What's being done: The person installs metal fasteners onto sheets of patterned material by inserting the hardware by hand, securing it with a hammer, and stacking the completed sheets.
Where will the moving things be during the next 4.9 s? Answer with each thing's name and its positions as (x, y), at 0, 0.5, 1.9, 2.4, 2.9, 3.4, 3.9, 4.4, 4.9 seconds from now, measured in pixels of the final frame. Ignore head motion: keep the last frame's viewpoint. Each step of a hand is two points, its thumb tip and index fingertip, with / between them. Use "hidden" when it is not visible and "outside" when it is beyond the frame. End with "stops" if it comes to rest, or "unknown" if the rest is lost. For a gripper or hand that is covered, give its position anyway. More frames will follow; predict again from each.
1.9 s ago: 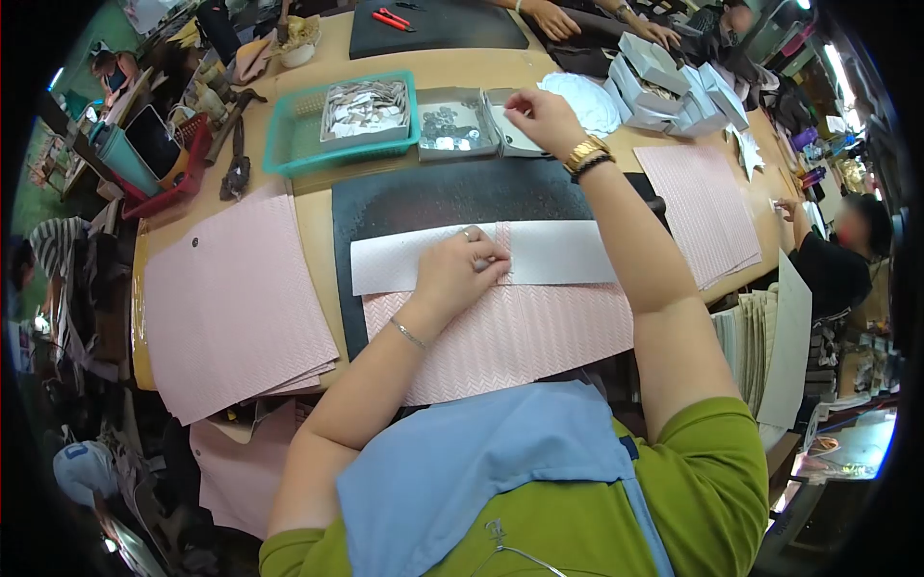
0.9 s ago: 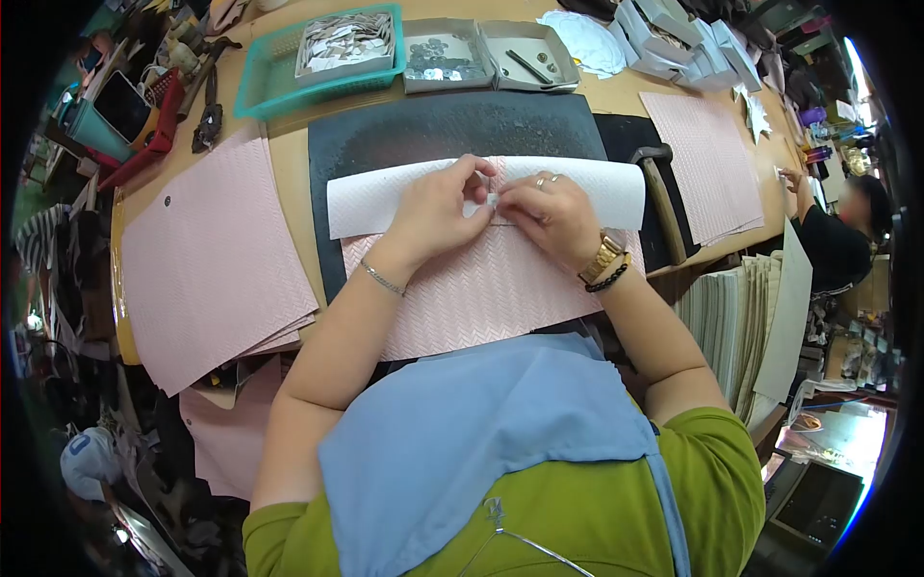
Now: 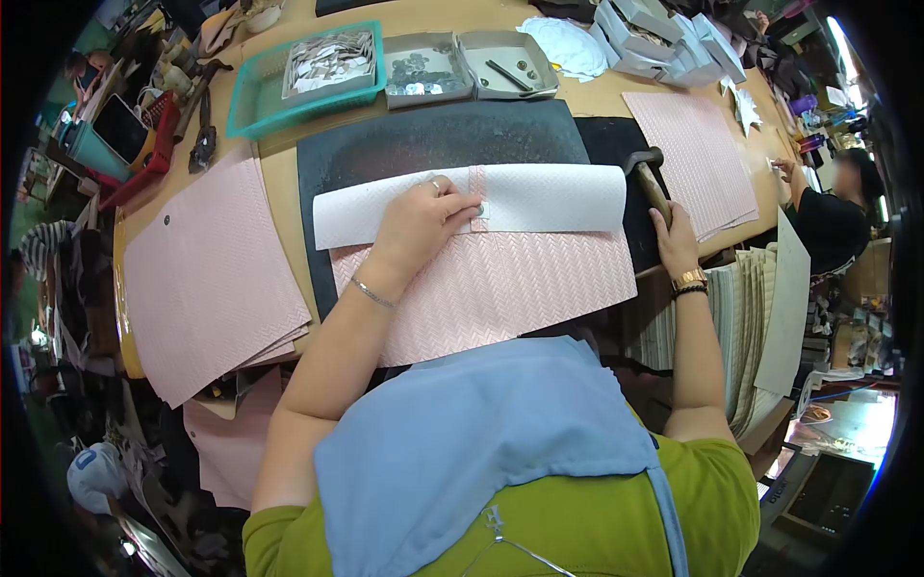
pink patterned sheet: (479, 264) (479, 261) (472, 267) (470, 266) (476, 262) (451, 229) (210, 287) (205, 277) (205, 277)
pink patterned sheet: (694, 159) (694, 159) (694, 159) (694, 159) (694, 159) (694, 159) (700, 150) (622, 160) (484, 233)
wooden-handled hammer: (651, 188) (565, 223) (504, 198) (525, 204) (634, 175) (645, 181) stops
small metal washer: (478, 213) (480, 210) (473, 212) (473, 212) (478, 192) hidden hidden hidden hidden
left hand: (474, 211)/(476, 200) (473, 215)/(469, 208) (478, 230)/(448, 142) (477, 232)/(444, 137) (386, 202)/(361, 142) (349, 220)/(351, 214) (114, 321)/(111, 311) (303, 214)/(329, 200) (386, 246)/(375, 213)
right hand: (653, 208)/(666, 201) (580, 272)/(585, 216) (551, 238)/(513, 191) (564, 250)/(539, 197) (636, 213)/(649, 170) (664, 180)/(680, 162) (682, 172)/(685, 168) (622, 172)/(605, 181) (482, 80)/(481, 72)

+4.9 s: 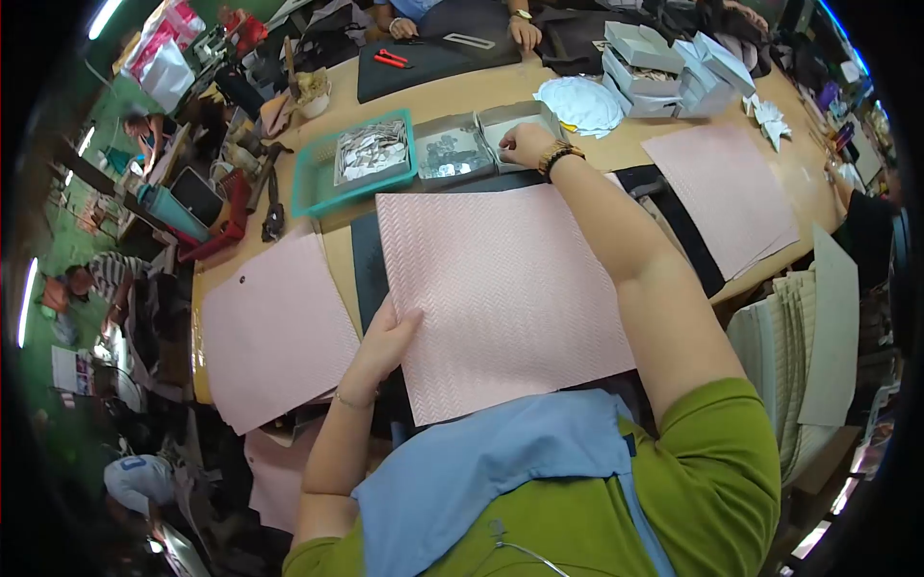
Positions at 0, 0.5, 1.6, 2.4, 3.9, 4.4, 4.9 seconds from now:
pink patterned sheet: (505, 296) (477, 299) (477, 299) (477, 299) (473, 297) (482, 315) (479, 327)
dark metal snap fastener: hidden (464, 219) (459, 240) (467, 217) hidden hidden hidden
left hand: (422, 309)/(415, 281) (444, 253)/(447, 243) (451, 235)/(459, 234) (432, 214)/(424, 200) (442, 225)/(442, 216) (483, 331)/(478, 315) (482, 315)/(479, 310)
right hand: (505, 153)/(504, 145) (471, 225)/(465, 215) (467, 243)/(459, 228) (470, 222)/(470, 215) (464, 220)/(461, 212) (502, 320)/(501, 313) (429, 176)/(429, 167)

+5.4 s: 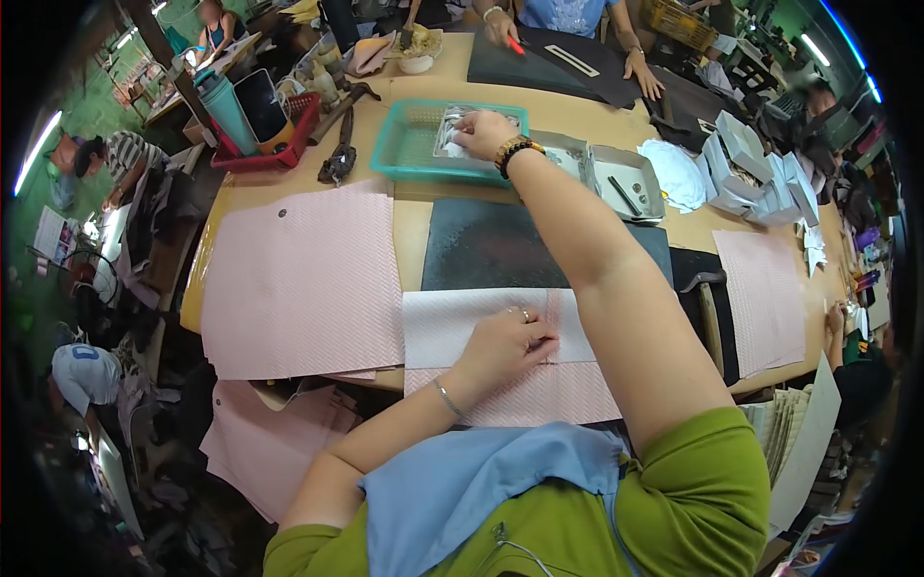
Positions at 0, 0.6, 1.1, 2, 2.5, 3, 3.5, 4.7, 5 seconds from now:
pink patterned sheet: (513, 358) (540, 361) (542, 366) (542, 366) (542, 366) (542, 366) (542, 366) (551, 357) (553, 358)
small white backing patch: hidden (528, 228) (556, 333) (555, 336) (553, 341) (553, 340) (556, 338) hidden hidden
left hand: (553, 345)/(550, 339) (555, 350)/(550, 330) (546, 340)/(551, 312) (549, 344)/(553, 321) (546, 343)/(547, 317) (547, 338)/(546, 314) (546, 339)/(549, 318) (556, 344)/(549, 339) (557, 343)/(549, 342)
right hand: (456, 136)/(458, 129) (535, 233)/(529, 224) (566, 336)/(567, 325) (563, 339)/(566, 326) (561, 345)/(569, 334) (559, 339)/(570, 330) (563, 338)/(568, 327) (638, 181)/(638, 176) (573, 176)/(571, 172)

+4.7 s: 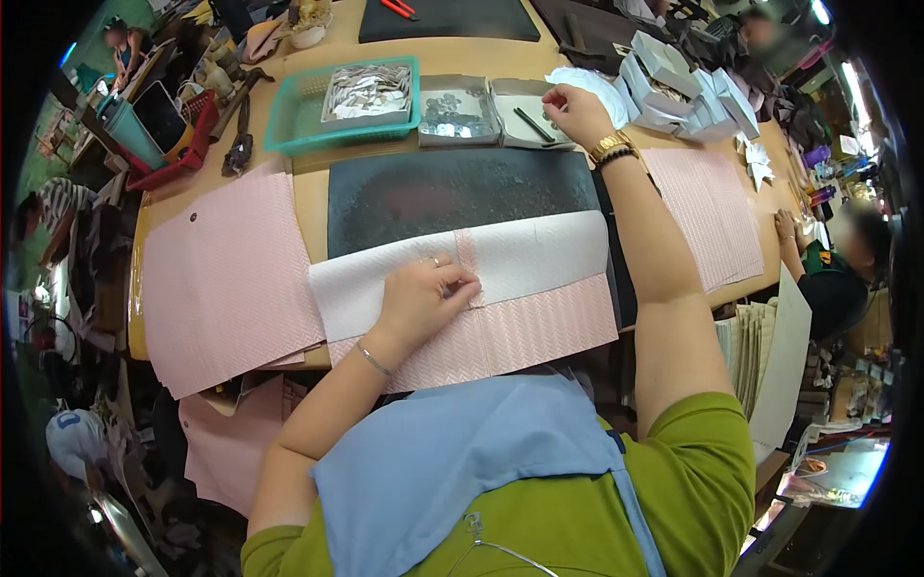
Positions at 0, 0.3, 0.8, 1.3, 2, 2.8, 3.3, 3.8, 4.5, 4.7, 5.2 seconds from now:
pink patterned sheet: (474, 303) (476, 304) (470, 305) (473, 306) (463, 314) (468, 310) (465, 308) (463, 309) stops
wooden-handled hammer: (647, 246) (647, 246) (647, 246) (647, 246) (647, 246) (664, 239) (554, 293) (540, 293) (494, 287) (494, 282) (530, 278)
small metal washer: hidden hidden hidden (467, 109) (471, 283) stops
left hand: (475, 288)/(467, 285) (475, 288)/(467, 288) (474, 288)/(467, 286) (473, 290)/(466, 283) (474, 295)/(465, 268) (468, 292)/(468, 281) (465, 292)/(463, 283) (464, 291)/(462, 284) (473, 304)/(444, 222) (472, 302)/(440, 218) (473, 308)/(433, 214)
right hand: (544, 106)/(545, 102) (473, 113)/(471, 110) (467, 114)/(465, 112) (472, 112)/(468, 107) (484, 280)/(483, 271) (637, 283)/(638, 262) (559, 351)/(566, 300) (554, 341)/(552, 295) (548, 326)/(508, 289) (566, 313)/(513, 282) (555, 330)/(544, 282)

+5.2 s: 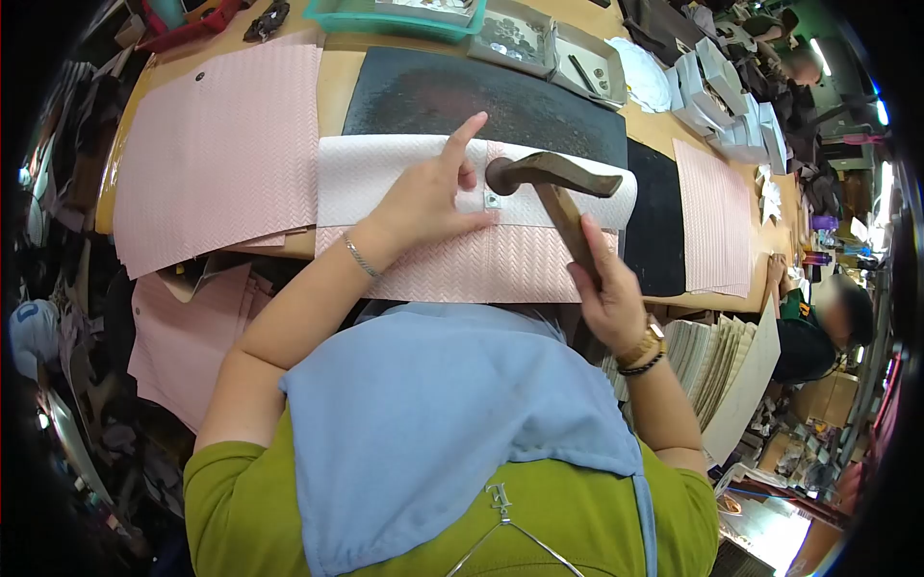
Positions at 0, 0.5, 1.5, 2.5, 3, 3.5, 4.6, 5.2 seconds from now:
pink patterned sheet: (474, 225) (470, 224) (217, 151) (219, 142) stops
pink patterned sheet: (715, 219) (715, 219) (713, 205) (509, 189) (522, 191) (522, 191) (509, 191) (509, 192)
wooden-handled hammer: (560, 209) (670, 204) (657, 218) stops
dark metal snap fastener: hidden hidden hidden hidden (513, 114) (515, 118) (531, 96) (528, 97)
left hand: (489, 225)/(476, 116) (323, 175)/(348, 134) (114, 137)/(108, 128) (375, 161)/(377, 121) (510, 117)/(519, 106) (504, 112)/(505, 116) (512, 82)/(502, 81) (511, 81)/(503, 81)
right hand: (570, 271)/(579, 215) (655, 242)/(676, 215) (720, 229)/(718, 232) (607, 74)/(599, 73) (523, 115)/(515, 107) (520, 126)/(517, 106) (532, 106)/(537, 99) (526, 108)/(531, 100)

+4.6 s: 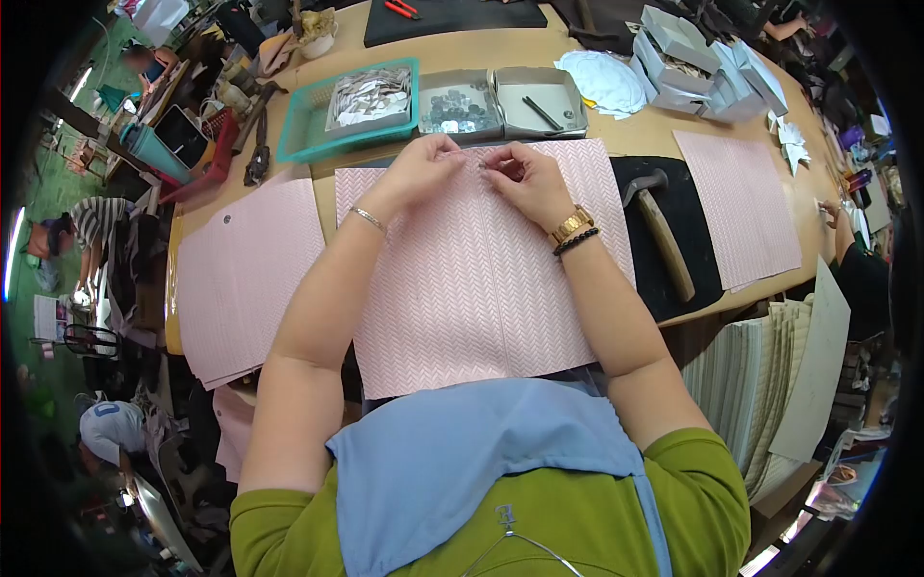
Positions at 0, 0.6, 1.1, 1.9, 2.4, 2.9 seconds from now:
right hand: (486, 176)/(490, 165) (479, 181)/(481, 172) (479, 182)/(478, 168) (498, 149)/(499, 129) (481, 171)/(488, 154) (481, 166)/(481, 148)

